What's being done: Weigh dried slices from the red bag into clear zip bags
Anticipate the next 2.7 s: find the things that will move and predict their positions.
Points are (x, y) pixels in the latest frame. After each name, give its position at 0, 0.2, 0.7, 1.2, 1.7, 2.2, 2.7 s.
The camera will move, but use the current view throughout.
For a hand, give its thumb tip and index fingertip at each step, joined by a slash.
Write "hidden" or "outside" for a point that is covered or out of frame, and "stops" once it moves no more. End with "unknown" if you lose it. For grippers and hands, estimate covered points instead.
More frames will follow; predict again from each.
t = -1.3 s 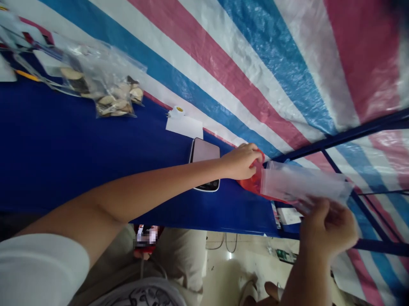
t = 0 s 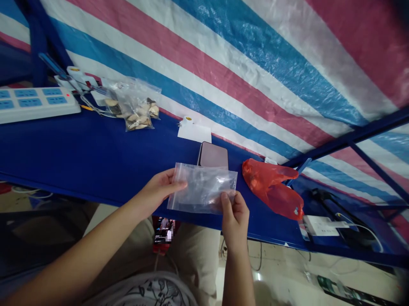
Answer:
empty clear zip bag: (203, 189) (196, 190) (196, 198) (210, 194) (209, 190) (168, 151) (164, 142)
left hand: (190, 182)/(190, 177) (185, 183)/(182, 181) (185, 181)/(181, 185) (192, 190)/(195, 183) (190, 189)/(192, 191) (147, 153)/(147, 149) (160, 157)/(168, 156)
right hand: (224, 194)/(221, 198) (215, 194)/(212, 198) (216, 196)/(212, 196) (224, 197)/(225, 192) (224, 196)/(223, 196) stops

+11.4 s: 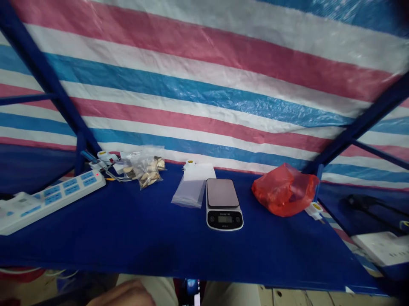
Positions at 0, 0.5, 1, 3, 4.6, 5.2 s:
red plastic bag: (284, 191) (284, 191) (284, 191) (284, 191) (284, 189) (267, 199)
clear zip bag for dried slices: (149, 170) (149, 170) (149, 170) (185, 173) (348, 254) (317, 223)
crinkled clear zip bag for dried slices: hidden hidden hidden (190, 169) (355, 255) (308, 218)

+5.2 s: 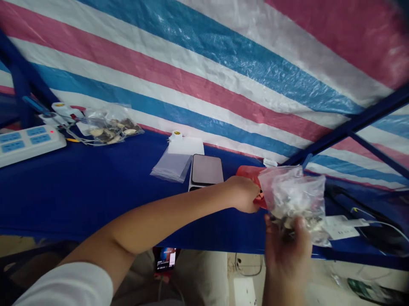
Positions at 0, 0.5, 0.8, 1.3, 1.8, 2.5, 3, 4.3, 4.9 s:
red plastic bag: (252, 180) (251, 187) (254, 192) (247, 194) (234, 195) (238, 196) (242, 202) (243, 199) (246, 200)
clear zip bag for dried slices: (295, 207) (300, 210) (302, 212) (296, 223) (280, 209) (265, 192) (261, 189) (261, 190) (267, 197)
crinkled clear zip bag for dried slices: (289, 202) (295, 206) (298, 209) (290, 218) (277, 206) (265, 192) (261, 189) (261, 190) (267, 197)
left hand: (257, 209)/(254, 200) (243, 198)/(244, 198) (245, 184)/(254, 181) (244, 167)/(253, 165) (250, 160)/(239, 168) (253, 176)/(260, 173) (256, 194)/(263, 176) (248, 178)/(251, 179) (255, 189)/(253, 191)

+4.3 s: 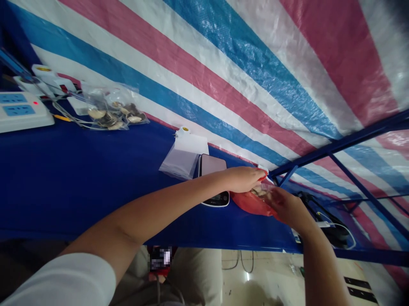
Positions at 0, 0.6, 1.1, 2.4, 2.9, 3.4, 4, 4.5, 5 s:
red plastic bag: (252, 201) (257, 203) (259, 206) (262, 198) (262, 201) (270, 199) stops
clear zip bag for dried slices: (264, 194) (270, 200) (263, 201) (275, 189) (290, 188) (273, 212) (126, 190) (124, 182) (118, 184)
crinkled clear zip bag for dried slices: (264, 194) (270, 200) (263, 201) (275, 189) (292, 189) (276, 217) (184, 214) stops
left hand: (261, 183)/(261, 183) (269, 193)/(265, 195) (266, 191)/(265, 190) (272, 179)/(280, 167) (267, 179)/(278, 176) (255, 210)/(252, 197) (113, 176)/(108, 167) (134, 189)/(126, 163) (153, 183)/(148, 161)
right hand: (268, 198)/(266, 193) (279, 188)/(275, 184) (269, 193)/(262, 192) (282, 182)/(280, 181) (314, 188)/(310, 188) (296, 222)/(283, 212) (207, 206)/(199, 208) (206, 212)/(198, 212) (208, 212)/(200, 214)

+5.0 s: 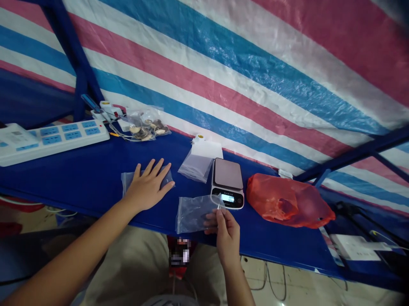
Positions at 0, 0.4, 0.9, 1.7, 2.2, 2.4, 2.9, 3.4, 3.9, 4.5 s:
clear zip bag for dried slices: (147, 181) (148, 180) (146, 181) (149, 175) (154, 176) (152, 163) (181, 142) (197, 164) stops
crinkled clear zip bag for dried slices: (199, 213) (198, 214) (198, 217) (197, 220) (197, 221) (196, 223) (214, 233) (216, 235) (179, 207) (164, 203)
left hand: (173, 182)/(170, 164) (173, 183)/(171, 165) (177, 182)/(176, 165) (174, 178)/(173, 161) (141, 176)/(131, 166) (141, 165)/(133, 159) (178, 144)/(172, 143) (193, 171)/(191, 168) (169, 198)/(167, 184) (156, 186)/(153, 177)
right hand: (219, 209)/(213, 212) (220, 210)/(212, 213) (220, 210)/(212, 214) (220, 210)/(212, 215) (220, 211)/(212, 214) (221, 211)/(213, 215) (236, 218)/(228, 220) (236, 218)/(229, 220) (200, 191)/(193, 193) (158, 206)/(164, 187)

